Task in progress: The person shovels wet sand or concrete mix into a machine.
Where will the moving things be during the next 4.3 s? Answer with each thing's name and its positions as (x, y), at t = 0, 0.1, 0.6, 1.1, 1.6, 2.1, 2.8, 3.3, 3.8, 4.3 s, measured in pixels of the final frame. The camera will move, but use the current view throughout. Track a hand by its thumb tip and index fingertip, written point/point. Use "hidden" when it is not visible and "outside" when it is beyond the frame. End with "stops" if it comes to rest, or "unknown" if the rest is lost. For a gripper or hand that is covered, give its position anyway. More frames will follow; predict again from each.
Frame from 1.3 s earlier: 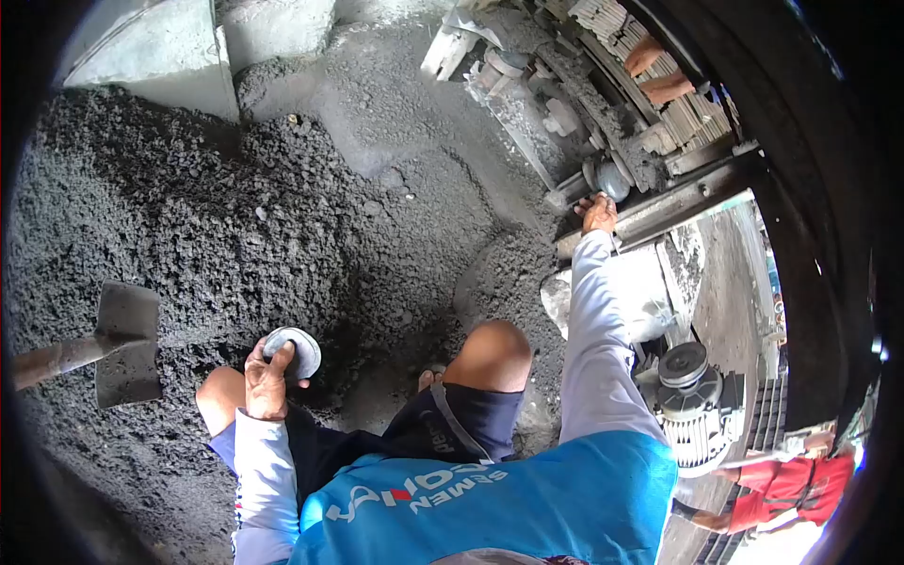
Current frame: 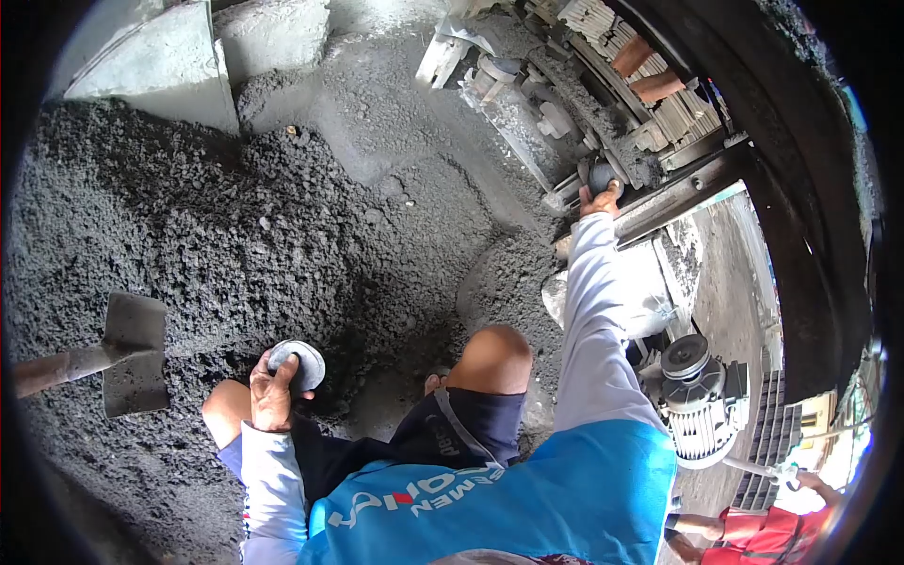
light silver metal disc: (297, 366) (295, 367) (299, 367) (308, 360) (309, 363) (329, 356) (333, 373) (334, 360) (325, 359) (332, 360)
left hand: (294, 359)/(293, 349) (292, 360)/(292, 350) (297, 361)/(297, 351) (305, 351)/(305, 343) (304, 353)/(305, 347) (328, 348)/(328, 342) (333, 368)/(331, 358) (331, 352)/(330, 344) (322, 351)/(323, 343) (329, 354)/(330, 345)
right hand: (618, 182)/(605, 193) (617, 182)/(602, 195) (616, 177)/(608, 183) (616, 176)/(602, 186) (616, 171)/(597, 178) (617, 175)/(598, 180) (617, 174)/(592, 182) stops

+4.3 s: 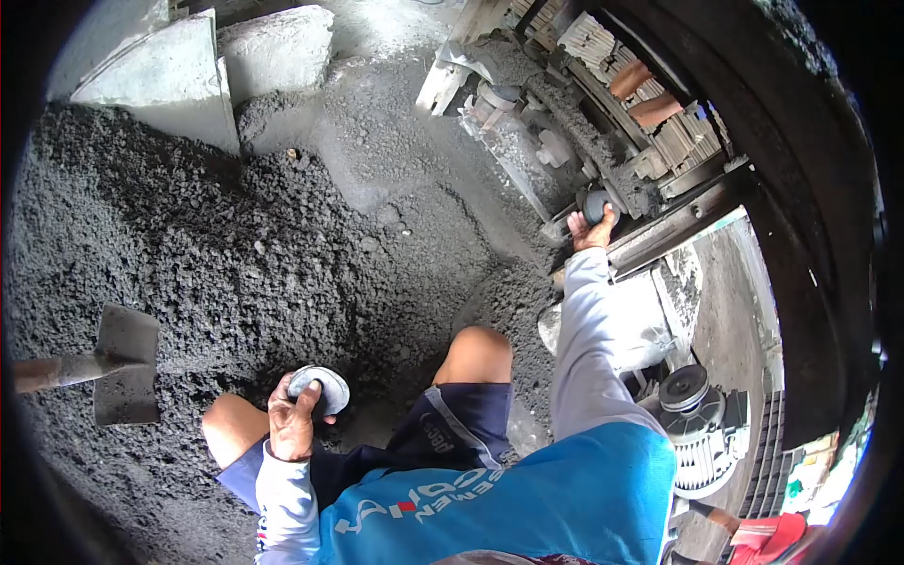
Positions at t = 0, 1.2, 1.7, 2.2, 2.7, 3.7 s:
light silver metal disc: (319, 391) (329, 392) (371, 361) (394, 400) (406, 399) (448, 428)
dark gray round roller disc: (599, 208) (497, 250) (421, 288) (444, 349) (465, 372) (524, 403)
left hand: (315, 385)/(317, 376) (325, 386)/(326, 379) (368, 360)/(374, 339) (384, 387)/(414, 349) (403, 381)/(438, 364) (444, 389)/(464, 403)
right hand: (611, 205)/(587, 212) (496, 253)/(498, 250) (426, 318)/(451, 254) (455, 377)/(482, 348) (483, 408)/(511, 370) (546, 424)/(541, 393)

